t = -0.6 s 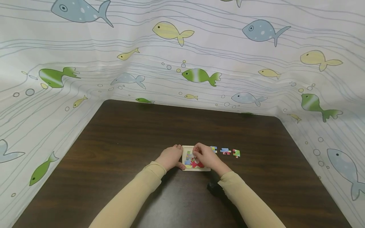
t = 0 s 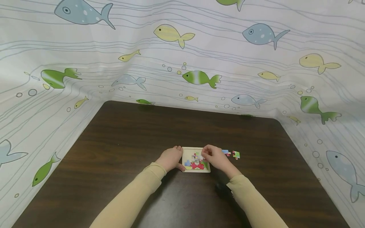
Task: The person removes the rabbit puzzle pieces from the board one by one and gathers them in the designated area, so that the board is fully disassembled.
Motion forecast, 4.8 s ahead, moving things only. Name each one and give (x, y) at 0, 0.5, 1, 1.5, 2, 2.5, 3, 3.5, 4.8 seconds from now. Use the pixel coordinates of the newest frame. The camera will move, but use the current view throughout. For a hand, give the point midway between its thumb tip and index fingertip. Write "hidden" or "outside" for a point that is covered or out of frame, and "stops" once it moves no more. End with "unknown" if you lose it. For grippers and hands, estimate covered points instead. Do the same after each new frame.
pale green and white puzzle piece: (200, 157) (208, 160) (213, 162) (214, 163) (215, 162) (215, 163) (214, 164) hidden hidden
right hand: (199, 156) (209, 158) (213, 160) (215, 161) (214, 161) (214, 161) (209, 159) (201, 158) (190, 159)

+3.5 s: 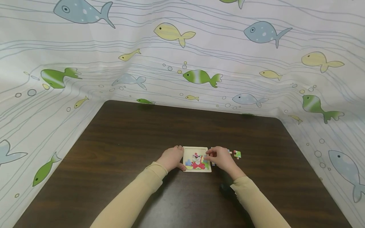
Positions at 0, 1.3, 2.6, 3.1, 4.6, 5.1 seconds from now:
right hand: (202, 158) (191, 159) (192, 159) (192, 159) (194, 156) (195, 155)

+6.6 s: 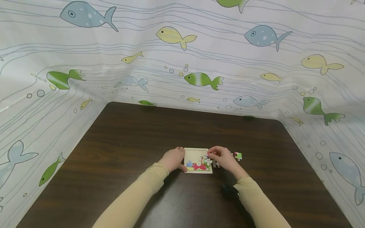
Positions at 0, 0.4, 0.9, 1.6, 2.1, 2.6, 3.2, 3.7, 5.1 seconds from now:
rabbit face puzzle piece: (208, 160) (216, 163) (223, 167) (228, 168) (229, 168) (229, 169) (229, 169) (229, 170) hidden
right hand: (206, 156) (213, 159) (221, 163) (227, 164) (227, 165) (227, 166) (227, 165) (222, 160) (202, 162)

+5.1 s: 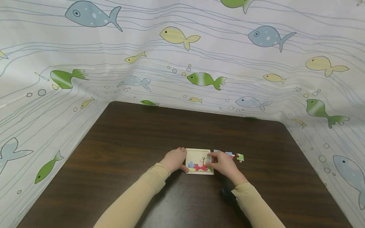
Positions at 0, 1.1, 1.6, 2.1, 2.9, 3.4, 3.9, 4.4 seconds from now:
joined pair of green, blue and red puzzle pieces: (206, 163) (207, 164) (207, 163) (207, 163) (208, 163) (213, 163) (220, 164) (224, 165)
right hand: (204, 162) (203, 163) (204, 162) (206, 160) (207, 157) (212, 157) (220, 159) (224, 159)

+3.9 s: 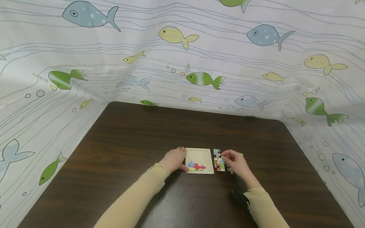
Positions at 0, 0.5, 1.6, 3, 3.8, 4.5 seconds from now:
joined pair of green, blue and red puzzle pieces: (220, 163) (224, 165) (242, 170) (243, 172) stops
right hand: (220, 158) (224, 159) (241, 165) (243, 168) (243, 167) (237, 158)

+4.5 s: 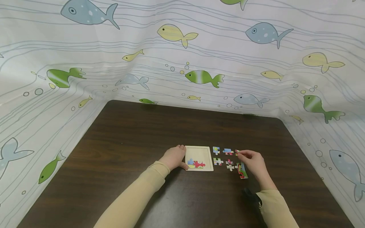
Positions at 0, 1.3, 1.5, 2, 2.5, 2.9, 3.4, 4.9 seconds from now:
blue and yellow corner puzzle piece: (191, 164) (191, 164) (191, 164) (191, 164) (191, 164) (191, 165) (191, 164) (209, 164)
right hand: (236, 155) (194, 158) (191, 159) (186, 163) (186, 165) (185, 165) (186, 165) (206, 161)

